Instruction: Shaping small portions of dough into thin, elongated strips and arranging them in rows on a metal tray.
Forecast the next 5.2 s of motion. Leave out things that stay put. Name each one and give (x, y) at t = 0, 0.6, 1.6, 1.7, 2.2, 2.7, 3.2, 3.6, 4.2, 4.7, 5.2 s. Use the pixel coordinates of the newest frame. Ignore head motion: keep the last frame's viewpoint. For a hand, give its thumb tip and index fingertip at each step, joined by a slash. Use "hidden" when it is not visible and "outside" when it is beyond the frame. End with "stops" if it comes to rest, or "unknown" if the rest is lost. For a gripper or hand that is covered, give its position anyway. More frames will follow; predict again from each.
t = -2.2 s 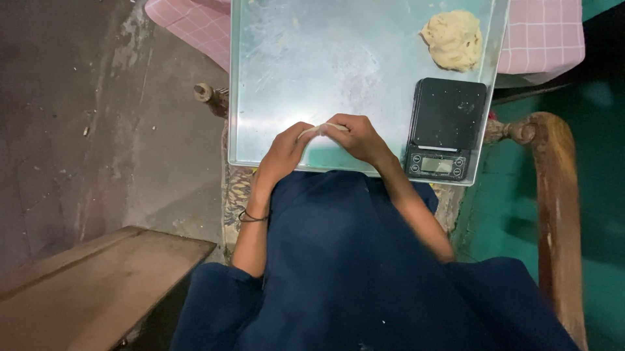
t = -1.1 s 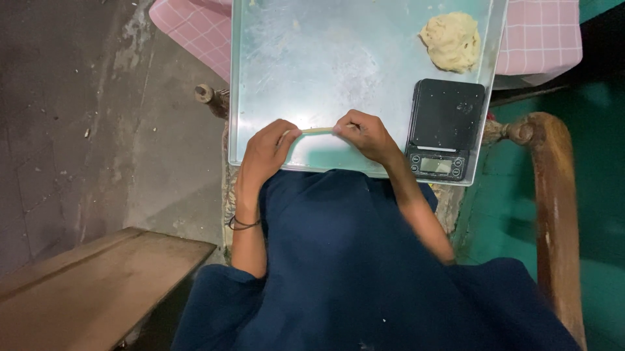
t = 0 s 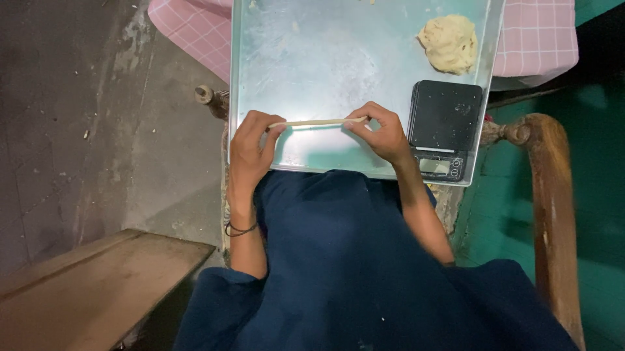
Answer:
thin dough strip: (316, 122) (317, 120) (318, 121) (319, 121) (318, 120) (321, 120) (322, 116) (324, 116) (325, 117) (326, 117) (331, 117)
left hand: (283, 124)/(285, 125) (276, 123)/(278, 124) (265, 121)/(270, 122) (268, 119)/(271, 120) (311, 126)/(310, 115) (309, 122)/(308, 125) (306, 123)/(303, 121) (303, 122)/(300, 126) (299, 124)/(295, 128) (294, 120)/(292, 125) (293, 122)/(293, 127)
right hand: (346, 121)/(348, 124) (357, 117)/(358, 121) (371, 111)/(371, 128) (374, 107)/(373, 127) (324, 123)/(324, 112) (332, 113)/(333, 121) (341, 114)/(342, 116) (349, 110)/(350, 118) (357, 109)/(359, 117) (362, 109)/(364, 114) (371, 102)/(375, 121)

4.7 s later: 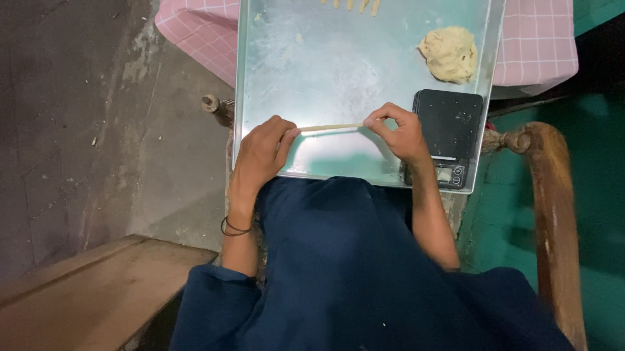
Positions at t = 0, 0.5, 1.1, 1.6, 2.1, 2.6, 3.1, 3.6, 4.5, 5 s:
thin dough strip: (330, 127) (335, 127) (356, 136) (361, 133) (351, 125) (342, 136) stops
left hand: (299, 130)/(297, 135) (298, 132)/(298, 136) (346, 154)/(354, 147) (351, 143)/(357, 141) (357, 131)/(352, 129) (341, 125)/(337, 132) (333, 138)/(338, 133) (334, 137)/(344, 131) (328, 135)/(342, 122) (331, 139)/(354, 130)
right hand: (366, 119)/(367, 124) (374, 112)/(378, 131) (344, 110)/(374, 125) (373, 102)/(379, 124) (332, 140)/(348, 133) (345, 137)/(343, 133) (354, 134)/(348, 129) (356, 131)/(348, 129) (354, 135)/(349, 124) (357, 149)/(358, 137)

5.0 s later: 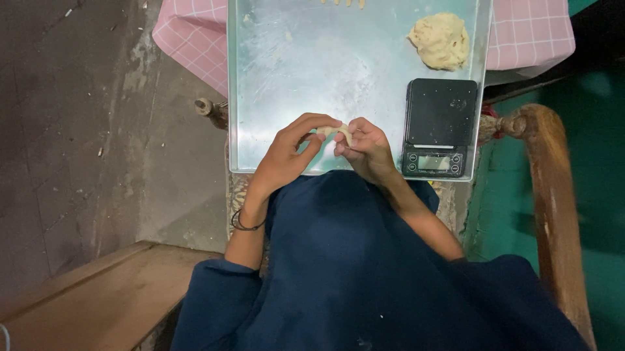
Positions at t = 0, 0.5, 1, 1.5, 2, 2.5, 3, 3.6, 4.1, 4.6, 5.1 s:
thin dough strip: (334, 130) (339, 136) (342, 135) (338, 130) (327, 126) (325, 114) (359, 36) outside outside outside outside
left hand: (320, 133)/(342, 122) (325, 139)/(344, 130) (331, 143)/(347, 129) (326, 139)/(342, 125) (313, 129)/(328, 115) (316, 110)/(332, 97) (348, 28)/(364, 20) outside outside outside outside
right hand: (350, 142)/(351, 131) (356, 131)/(354, 127) (355, 125)/(353, 113) (351, 123)/(350, 115) (334, 134)/(331, 119) (336, 125)/(333, 118) (363, 59)/(361, 54) (381, 6)/(377, 3) (376, 2)/outside (371, 16)/(375, 11) (376, 26)/(379, 12)

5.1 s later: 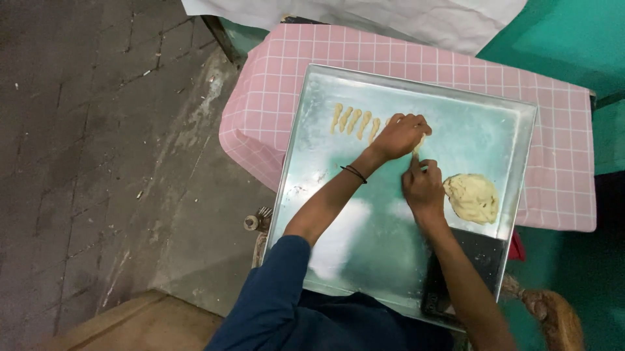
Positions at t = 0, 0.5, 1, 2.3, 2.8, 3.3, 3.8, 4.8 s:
small dough piece: hidden hidden hidden hidden (488, 220) (488, 225) (484, 245) (488, 272)
left hand: (420, 134)/(424, 135) (441, 166)/(448, 155) (478, 215)/(496, 190) (483, 210)/(493, 188) (483, 207)/(493, 186) (482, 205)/(493, 185) (476, 208)/(488, 187) (479, 203)/(490, 186)
right hand: (411, 168)/(415, 157) (444, 187)/(457, 170) (476, 221)/(498, 206) (475, 221)/(486, 221) (484, 224)/(494, 220) (480, 226)/(489, 221) (482, 244)/(487, 243) (507, 234)/(507, 226)

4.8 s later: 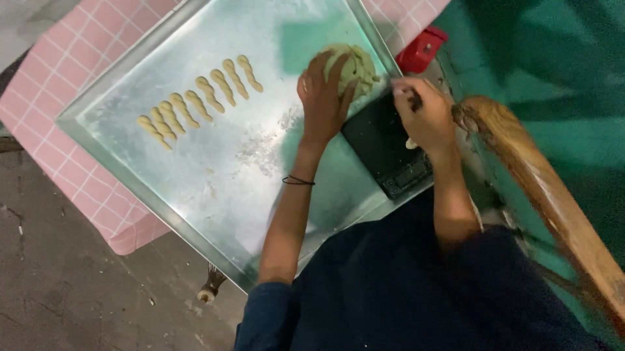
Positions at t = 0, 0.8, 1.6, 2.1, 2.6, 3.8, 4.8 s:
small dough piece: (411, 143) (406, 135) (390, 87) hidden hidden (388, 112) (393, 139)
left hand: (355, 82)/(347, 57) (348, 86)/(343, 55) (343, 93)/(346, 65) (352, 91)/(358, 79) (353, 89)/(354, 81) (351, 88)/(358, 79) (348, 92)/(358, 86)
right hand: (398, 93)/(393, 84) (406, 135)/(405, 122) (395, 103)/(397, 83) (432, 164)/(439, 142) (433, 166)/(432, 146) (389, 112)/(394, 112) (397, 135)/(398, 134)

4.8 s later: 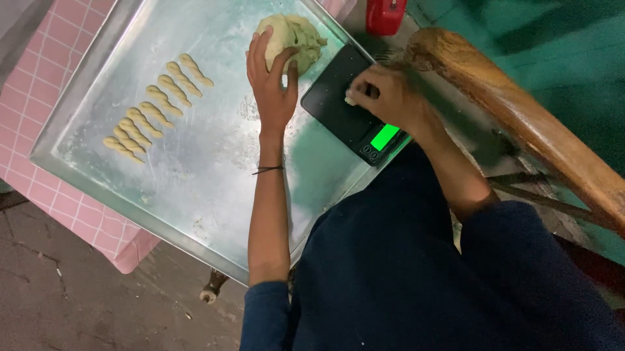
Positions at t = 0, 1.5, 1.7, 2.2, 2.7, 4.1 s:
small dough piece: (350, 98) hidden hidden hidden (362, 90) (362, 90)
small dough piece: hidden hidden hidden (253, 63) hidden (355, 89)
left hand: (290, 60)/(298, 50) (268, 67)/(250, 45) (265, 65)/(252, 46) (257, 67)/(256, 60) (291, 60)/(282, 46) (359, 95)/(355, 94)
right hand: (351, 92)/(353, 91) (293, 59)/(286, 26) (291, 61)/(279, 26) (294, 56)/(277, 19) (305, 59)/(281, 24) (304, 58)/(281, 28)

